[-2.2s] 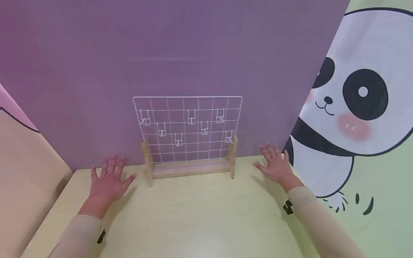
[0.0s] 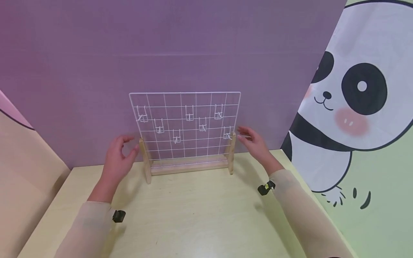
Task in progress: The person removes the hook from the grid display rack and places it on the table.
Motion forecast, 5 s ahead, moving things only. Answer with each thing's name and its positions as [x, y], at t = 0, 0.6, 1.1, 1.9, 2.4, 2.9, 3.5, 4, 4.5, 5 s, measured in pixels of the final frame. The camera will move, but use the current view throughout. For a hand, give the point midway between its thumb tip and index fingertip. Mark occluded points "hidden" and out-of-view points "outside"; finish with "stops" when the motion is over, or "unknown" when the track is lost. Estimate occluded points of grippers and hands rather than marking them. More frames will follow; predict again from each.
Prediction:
white wire hook: [143, 116] [143, 116] [143, 116] [143, 116] [145, 116] [144, 114] [144, 121] [144, 130] [146, 137] [152, 146]
left hand: [132, 142] [132, 128] [135, 123] [136, 121] [137, 121] [135, 116] [134, 123] [135, 133] [139, 142] [145, 150]

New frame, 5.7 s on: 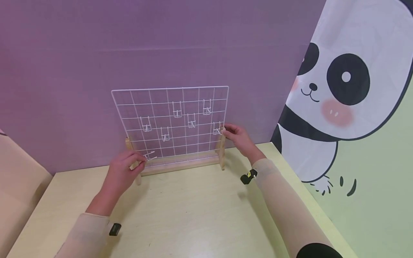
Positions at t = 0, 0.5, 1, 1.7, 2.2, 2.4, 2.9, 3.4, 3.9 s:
white wire hook: [149, 156] [151, 163] [152, 170] [153, 175] [153, 176] [153, 176] [152, 177] [152, 179] [150, 180]
left hand: [141, 162] [142, 167] [144, 173] [145, 177] [145, 179] [145, 180] [147, 182] stops

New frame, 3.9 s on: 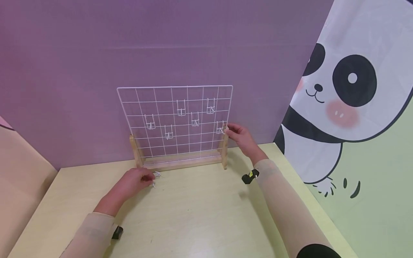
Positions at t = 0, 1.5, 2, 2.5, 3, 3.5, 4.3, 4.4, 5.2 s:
white wire hook: [150, 124] [150, 124] [150, 124] [150, 124] [150, 125] [150, 122] [149, 127] [149, 128] [148, 141]
left hand: [150, 180] [144, 138] [146, 131] [146, 130] [146, 128] [145, 124] [142, 129] [142, 131] [143, 143]

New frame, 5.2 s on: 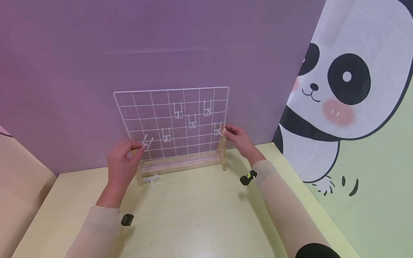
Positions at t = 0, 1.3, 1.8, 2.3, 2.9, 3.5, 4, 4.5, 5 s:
white wire hook: [146, 144] [162, 160] [166, 166] [169, 171] [169, 175] stops
left hand: [140, 147] [154, 163] [158, 168] [161, 172] [162, 176] [161, 176] [164, 178] stops

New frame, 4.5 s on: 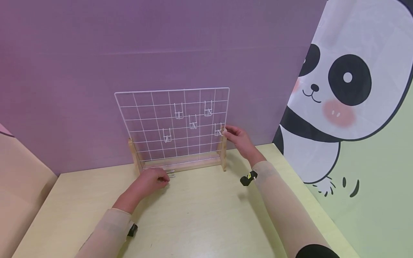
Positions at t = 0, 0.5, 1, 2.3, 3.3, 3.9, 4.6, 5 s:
left hand: [164, 181] [163, 182] [164, 173] [162, 142] [164, 142] [163, 138] [162, 138] [164, 142]

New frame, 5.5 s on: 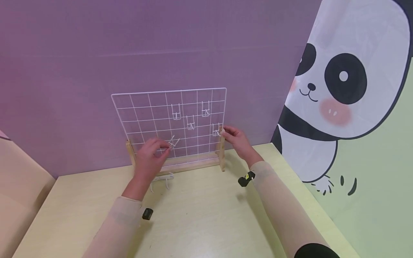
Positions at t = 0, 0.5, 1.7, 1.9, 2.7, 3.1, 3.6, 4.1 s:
white wire hook: [173, 143] [176, 150] [181, 161] [182, 163] [183, 170] [183, 173] stops
left hand: [166, 147] [168, 154] [173, 164] [174, 166] [175, 171] [175, 174] [175, 176] [177, 177]

